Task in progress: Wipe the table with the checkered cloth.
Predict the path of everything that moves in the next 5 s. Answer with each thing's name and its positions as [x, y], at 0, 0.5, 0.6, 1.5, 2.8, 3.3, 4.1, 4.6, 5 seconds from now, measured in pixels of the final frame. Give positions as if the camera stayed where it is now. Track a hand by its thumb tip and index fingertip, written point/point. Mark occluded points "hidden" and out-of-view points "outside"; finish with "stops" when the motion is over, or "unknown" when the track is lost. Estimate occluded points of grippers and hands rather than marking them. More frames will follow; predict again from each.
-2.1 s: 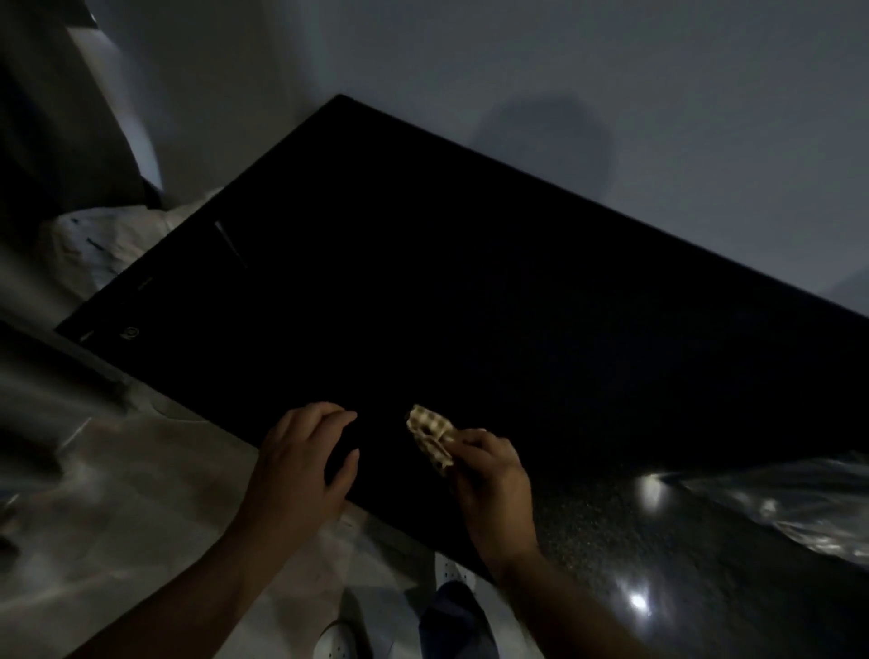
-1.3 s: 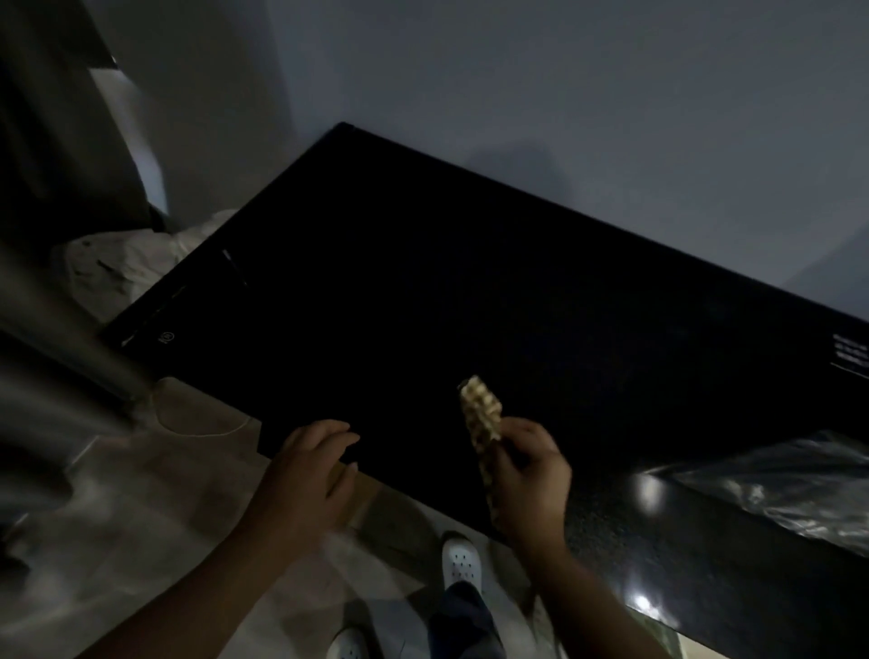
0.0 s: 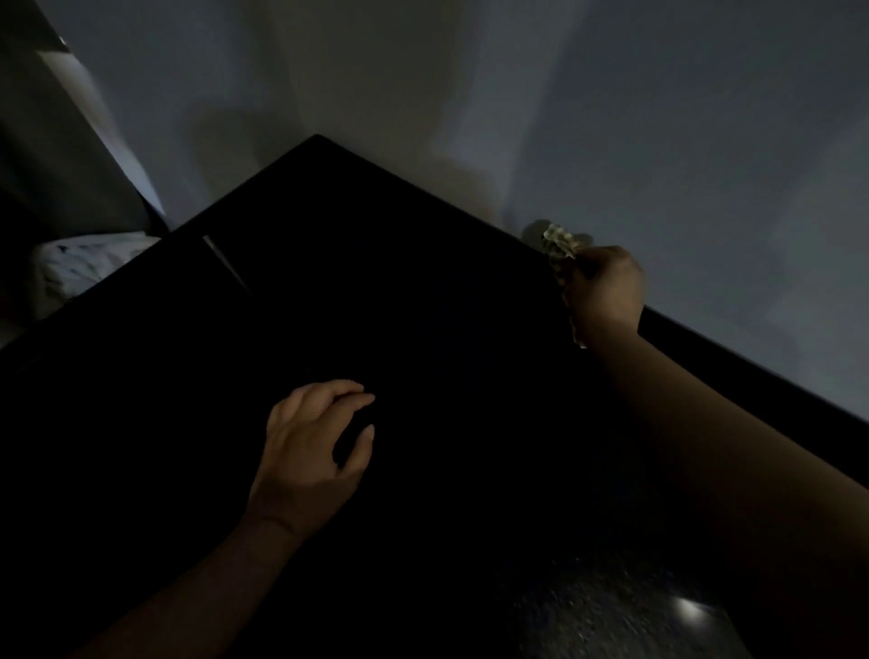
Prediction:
yellow checkered cloth: [561, 253] [524, 275] [525, 277] [405, 426] [269, 622] outside outside [442, 434] [512, 274]
left hand: [368, 423]/[373, 395] [365, 422]/[372, 394] [366, 421]/[374, 395] [310, 460]/[329, 433] [114, 625]/[155, 562] [110, 647]/[152, 559] [119, 646]/[155, 553] [192, 472]/[218, 441] [309, 345]/[309, 320]
right hand: [565, 256]/[565, 263] [542, 299]/[539, 288] [538, 300]/[537, 292] [424, 459]/[412, 427] outside/[275, 642] outside outside [451, 431]/[449, 422] [518, 272]/[517, 284]

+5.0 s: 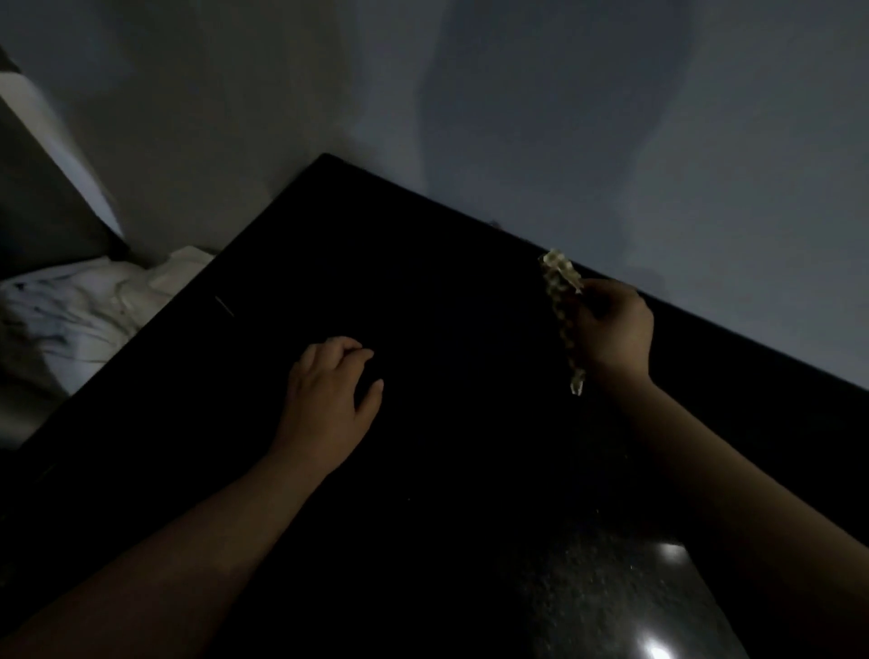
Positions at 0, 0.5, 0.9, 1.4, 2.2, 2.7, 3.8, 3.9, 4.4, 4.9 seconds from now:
yellow checkered cloth: [562, 291] [531, 234] [513, 256] [466, 305] [432, 358] [402, 407] [348, 533] [323, 564] outside outside
left hand: [379, 380]/[369, 353] [386, 364]/[375, 342] [385, 369]/[375, 343] [381, 370]/[374, 343] [371, 375]/[369, 358] [244, 495]/[259, 466] [204, 579]/[220, 495] [214, 569]/[221, 493] [207, 590]/[220, 502] [195, 574]/[217, 503]
right hand: [570, 290]/[566, 300] [539, 247]/[544, 241] [529, 275]/[528, 264] [485, 326]/[478, 309] [452, 386]/[443, 363] [419, 443]/[411, 416] [346, 583]/[361, 545] [315, 615]/[332, 583] outside outside

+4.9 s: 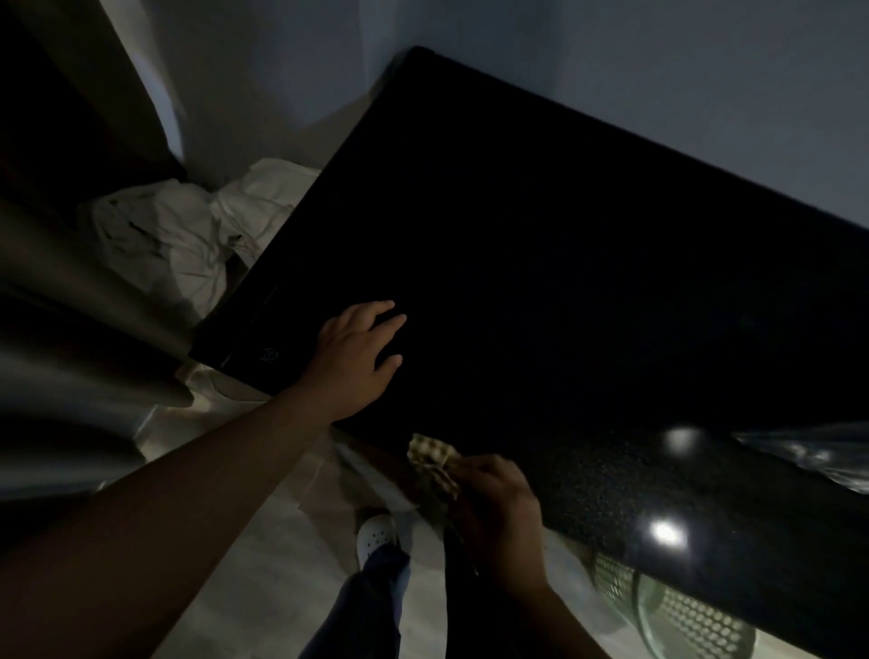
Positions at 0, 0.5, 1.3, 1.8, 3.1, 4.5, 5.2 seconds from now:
yellow checkered cloth: [433, 465] [576, 247] [559, 100] [546, 97] [494, 170] [461, 261] [430, 358]
left hand: [398, 352]/[401, 311] [439, 281]/[436, 253] [454, 200]/[441, 184] [453, 199]/[441, 184] [443, 200]/[443, 188] [362, 335]/[355, 308] [356, 340]/[353, 312]
right hand: [448, 499]/[445, 472] [583, 255]/[579, 247] [564, 88]/[564, 101] [558, 108]/[558, 109] [507, 188]/[504, 177] [474, 291]/[469, 269] [439, 384]/[442, 365]

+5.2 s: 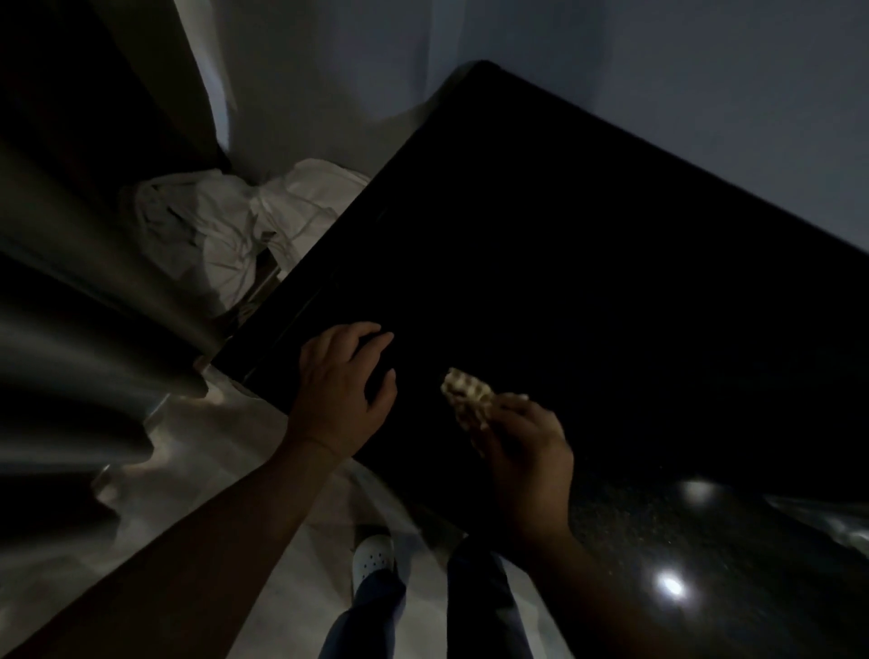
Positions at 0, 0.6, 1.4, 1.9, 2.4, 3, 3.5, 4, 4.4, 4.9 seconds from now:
yellow checkered cloth: [468, 398] [427, 466] [597, 242] [617, 130] [578, 100] [566, 106] [563, 132] [543, 166] [507, 191] [483, 234]
left hand: [391, 369]/[389, 337] [391, 369]/[389, 337] [438, 283]/[432, 269] [487, 221]/[472, 208] [486, 218]/[474, 200] [485, 216]/[472, 196] [485, 217]/[471, 197] [475, 230]/[472, 222] [414, 274]/[408, 262] [405, 284]/[401, 264]
right hand: [476, 428]/[480, 407] [436, 513]/[436, 475] [604, 243]/[609, 226] [624, 115]/[622, 119] [589, 119]/[583, 113] [579, 114]/[577, 116] [570, 147]/[570, 147] [552, 182]/[548, 180] [519, 207]/[515, 201] [492, 243]/[491, 227]

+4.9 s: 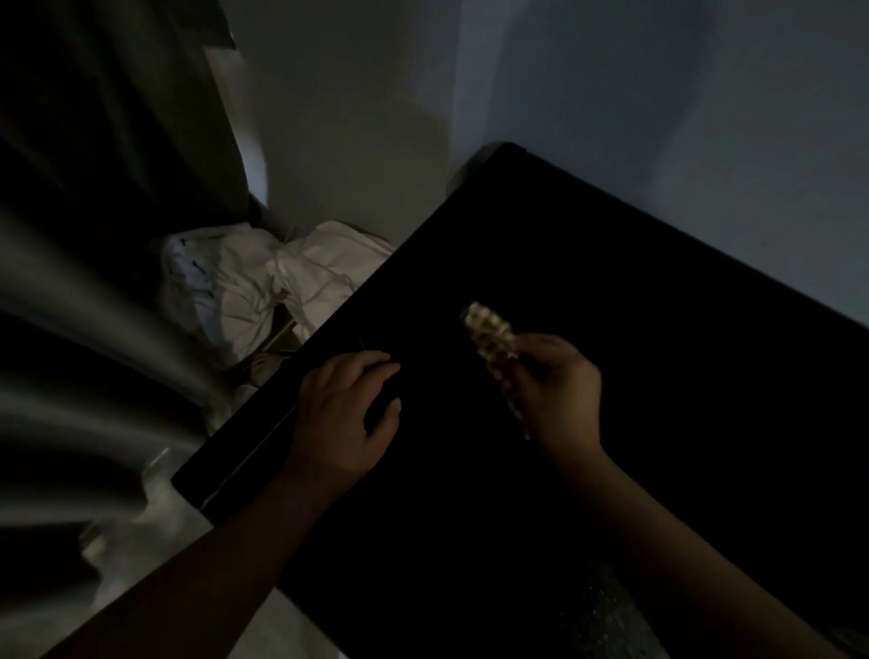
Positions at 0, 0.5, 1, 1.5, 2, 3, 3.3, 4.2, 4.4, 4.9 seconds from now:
yellow checkered cloth: [493, 344] [464, 386] [400, 461] [370, 537] [304, 645] [584, 294] [578, 226] [553, 164] [482, 204] [498, 205]
left hand: [398, 400]/[399, 369] [381, 407]/[387, 381] [289, 491]/[299, 450] [286, 509]/[294, 460] [280, 518]/[291, 462] [431, 339]/[422, 311] [438, 321]/[428, 293] stops
right hand: [503, 356]/[502, 336] [475, 415]/[474, 396] [413, 493]/[412, 467] [385, 576]/[385, 541] outside/[319, 642] [590, 292]/[590, 291] [588, 228]/[583, 239] [560, 180]/[560, 180] [501, 223]/[492, 213] [515, 230]/[506, 215]

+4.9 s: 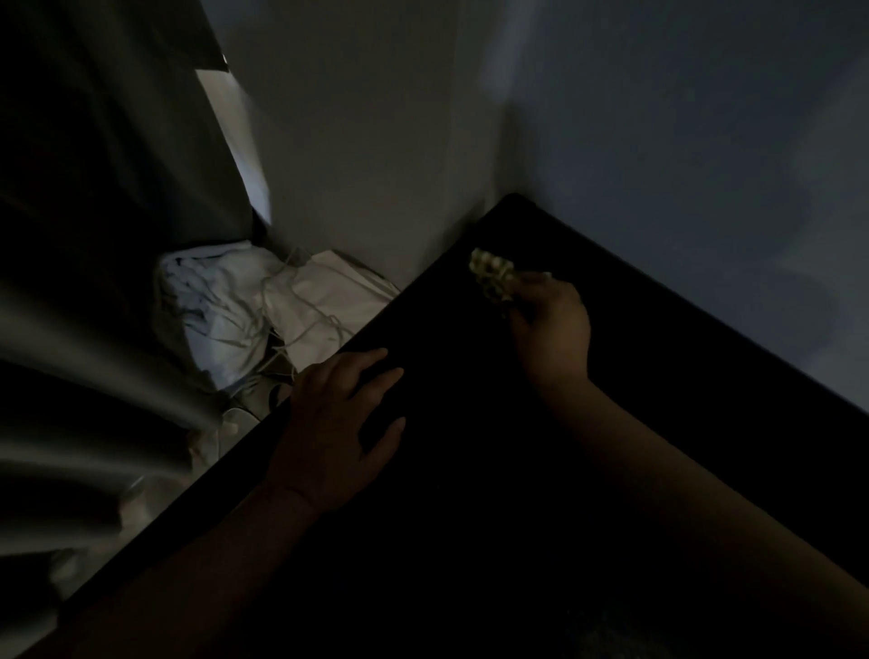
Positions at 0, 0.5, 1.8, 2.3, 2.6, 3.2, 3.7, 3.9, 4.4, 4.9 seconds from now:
yellow checkered cloth: [493, 274] [448, 314] [257, 548] outside outside [464, 364] [548, 209] [532, 200] [513, 195] [451, 234]
left hand: [402, 417]/[401, 373] [361, 403]/[362, 369] [177, 514]/[185, 487] [127, 551]/[148, 515] [98, 566]/[124, 540] [225, 434]/[231, 423] [385, 307]/[381, 298] [392, 305]/[394, 308] [391, 304]/[396, 305] [350, 340]/[349, 325]
right hand: [511, 306]/[502, 286] [465, 345]/[460, 323] [268, 588]/[269, 553] outside outside [459, 348]/[468, 357] [548, 206]/[549, 223] [536, 206]/[544, 206] [516, 211]/[523, 209] [459, 259]/[464, 243]

